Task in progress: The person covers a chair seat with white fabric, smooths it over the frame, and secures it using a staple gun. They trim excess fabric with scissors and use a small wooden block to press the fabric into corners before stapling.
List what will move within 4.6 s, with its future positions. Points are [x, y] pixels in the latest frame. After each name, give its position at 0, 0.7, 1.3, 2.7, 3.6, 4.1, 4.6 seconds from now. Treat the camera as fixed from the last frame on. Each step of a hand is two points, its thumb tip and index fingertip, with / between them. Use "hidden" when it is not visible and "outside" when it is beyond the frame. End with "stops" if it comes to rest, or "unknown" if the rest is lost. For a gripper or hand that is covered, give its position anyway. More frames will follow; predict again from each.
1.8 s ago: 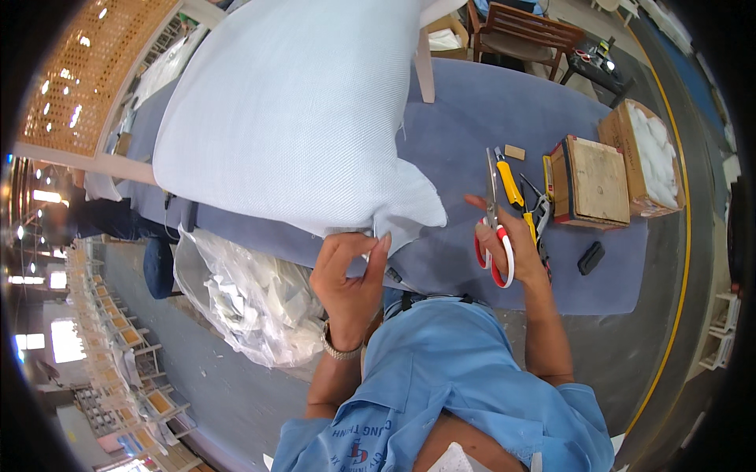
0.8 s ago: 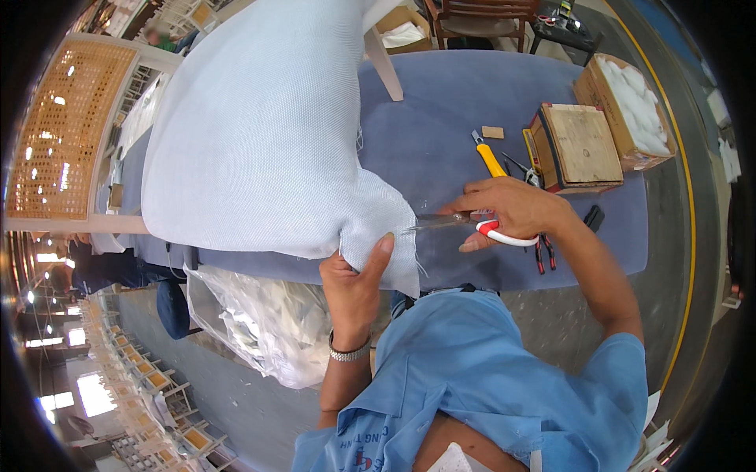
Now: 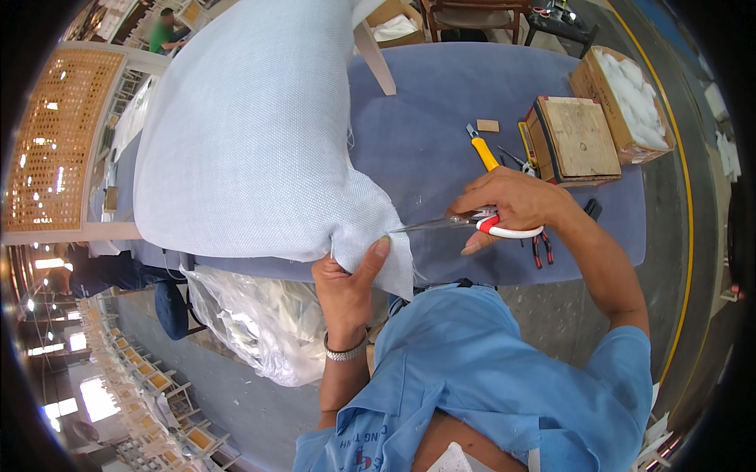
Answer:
red and white handled scissors: [472, 221] [471, 222] [456, 227] [445, 226] [467, 220] stops
silver pneumatic staple gun: hidden hidden hidden [316, 268] [344, 243] [447, 283] [426, 243]
white seat cover fabric: [254, 147] [251, 149] [252, 147] [236, 157] [243, 184] [243, 184] [214, 179]
small white fabric scrap: hidden hidden hidden [399, 250] [361, 326] [373, 323] [359, 300]
left hand: [384, 243]/[379, 234] [382, 247]/[379, 237] [387, 249]/[382, 237] [408, 242]/[401, 233] [356, 324]/[358, 326] [370, 318]/[366, 323] [347, 299]/[347, 296]
right hand: [469, 256]/[455, 219] [472, 260]/[455, 221] [456, 265]/[436, 224] [443, 262]/[433, 217] [362, 260]/[363, 242] [469, 302]/[468, 283] [449, 178]/[448, 171]

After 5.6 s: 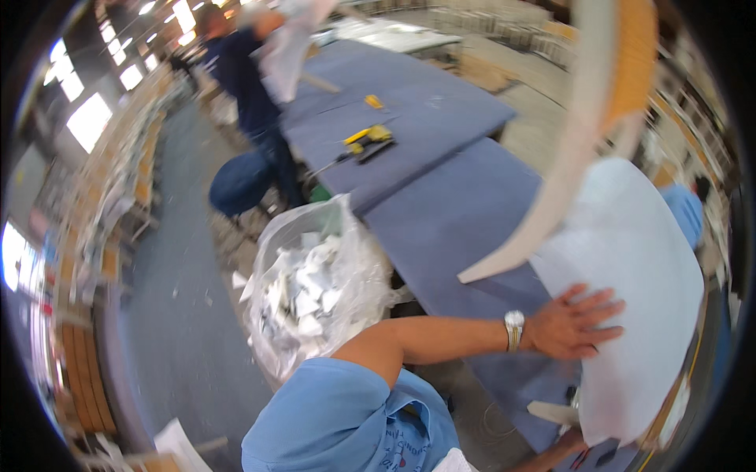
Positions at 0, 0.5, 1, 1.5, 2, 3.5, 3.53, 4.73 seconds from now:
white seat cover fabric: [626, 289] [649, 328] [654, 340] [665, 362] [642, 348] [643, 340] [643, 338] [642, 347]
left hand: [592, 350]/[616, 332] [622, 318]/[641, 289] [584, 397]/[624, 388] [594, 393]/[632, 394] [587, 388]/[626, 385] [585, 397]/[619, 373] [585, 396]/[619, 372] [595, 401]/[584, 397]
right hand: [602, 416]/[607, 409] [559, 375]/[570, 366] [562, 376]/[563, 360] [594, 421]/[587, 407] [590, 416]/[589, 405] [583, 408]/[552, 413] [583, 406]/[552, 411] [582, 395]/[562, 390]

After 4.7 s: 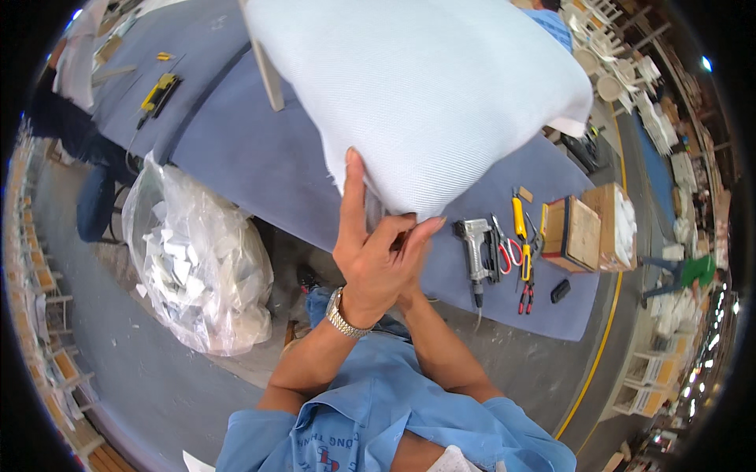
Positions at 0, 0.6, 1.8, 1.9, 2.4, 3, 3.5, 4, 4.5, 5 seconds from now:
white seat cover fabric: [419, 94] [403, 80] [325, 67] [318, 72] [320, 75] [318, 66] [328, 63] [345, 52] [330, 64] [349, 85]
left hand: [431, 220]/[401, 219] [355, 186]/[343, 204] [377, 187]/[358, 195] [381, 186]/[361, 193] [399, 194]/[361, 202] [388, 193]/[367, 209] [381, 196]/[362, 206] [372, 195]/[354, 211] [376, 196]/[357, 209] [385, 203]/[367, 208]
right hand: [418, 219]/[386, 223] [353, 198]/[330, 211] [376, 185]/[329, 109] [374, 182]/[326, 112] [380, 179]/[335, 100] [381, 184]/[332, 108] [349, 181]/[336, 93] [366, 119]/[370, 52] [365, 190]/[321, 101] [350, 177]/[333, 104]

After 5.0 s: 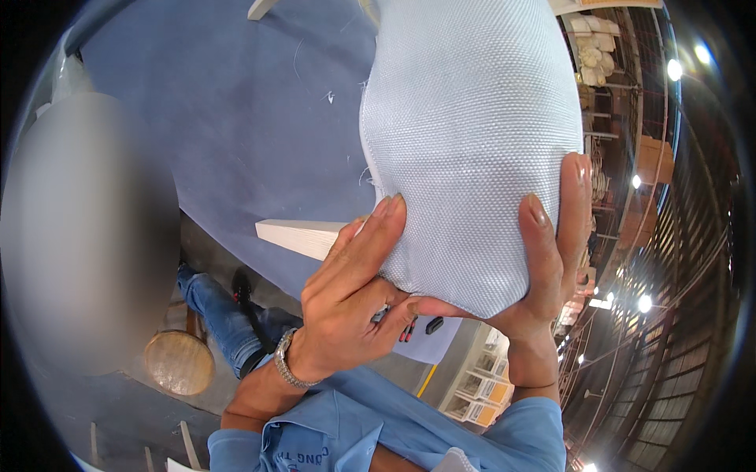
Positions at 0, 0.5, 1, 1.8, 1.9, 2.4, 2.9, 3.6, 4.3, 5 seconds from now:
silver pneumatic staple gun: [394, 303] [394, 303] [394, 303] [393, 275] [409, 287] [436, 346] [431, 348] [420, 347] [410, 329] [368, 270]
white seat cover fabric: [472, 142] [475, 148] [515, 115] [532, 147] [534, 146] [505, 144] [481, 153] [482, 169] [473, 173] [509, 157]
left hand: [423, 300]/[391, 293] [414, 280]/[385, 218] [383, 268]/[370, 214] [383, 245]/[353, 188] [387, 248]/[358, 188] [367, 246]/[356, 201] [359, 256]/[352, 193] [384, 274]/[369, 212] [377, 260]/[365, 197] [391, 257]/[370, 207]
right hand: [430, 283]/[497, 201] [413, 300]/[506, 188] [472, 318]/[536, 206] [381, 269]/[395, 255] [394, 271]/[403, 257] [390, 344]/[414, 304] [384, 347]/[420, 303] [383, 340]/[402, 297] [365, 333]/[380, 301] [343, 273]/[356, 251]

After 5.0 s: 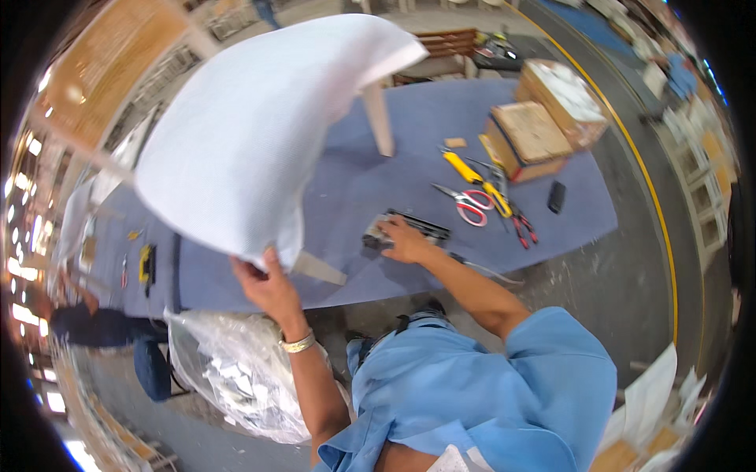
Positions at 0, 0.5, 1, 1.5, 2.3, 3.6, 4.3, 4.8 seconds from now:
small wooden block: [455, 143] [458, 142] [446, 147] [324, 250] [319, 252] [440, 192] stops
white seat cover fabric: [254, 136] [257, 164] [264, 143] [248, 159] [249, 164] [259, 151] [250, 163] [250, 149]
left hand: [263, 249]/[240, 244] [271, 284]/[268, 284] [280, 263]/[281, 237] [307, 255]/[301, 223] [316, 258]/[307, 227] [287, 266]/[271, 249] [298, 239]/[278, 234] [308, 224]/[293, 229]
right hand: [386, 253]/[383, 230] [461, 147]/[457, 135] [446, 153]/[443, 148] [329, 255]/[330, 246] [322, 257]/[329, 251] [399, 195]/[390, 199] [317, 181]/[288, 204] [329, 183]/[327, 190]

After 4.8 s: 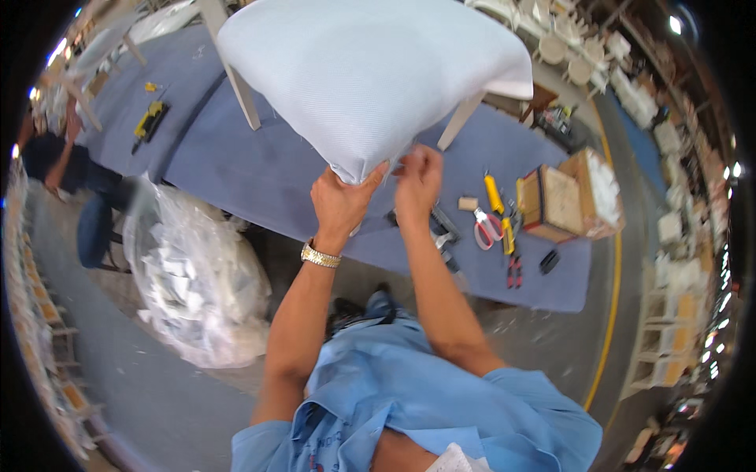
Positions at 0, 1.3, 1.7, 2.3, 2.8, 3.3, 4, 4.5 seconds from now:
silver pneumatic staple gun: [439, 231] [443, 193] [426, 200] [423, 195] [413, 205] [412, 209] [407, 215] [405, 220]
white seat cover fabric: [372, 71] [387, 69] [391, 86] [390, 123] [352, 104] [384, 59] [375, 77] [393, 94]
left hand: [384, 167]/[358, 163] [375, 169]/[350, 162] [373, 172]/[352, 163] [363, 180]/[349, 169] [340, 181]/[329, 166] [332, 181]/[325, 162] [329, 183]/[327, 166] [336, 175]/[331, 157]
right hand: [422, 144]/[410, 149] [432, 206]/[434, 195] [414, 218]/[411, 191] [406, 220]/[401, 186] [392, 227]/[397, 186] [391, 223]/[393, 187] [382, 227]/[387, 188] [378, 227]/[383, 190]

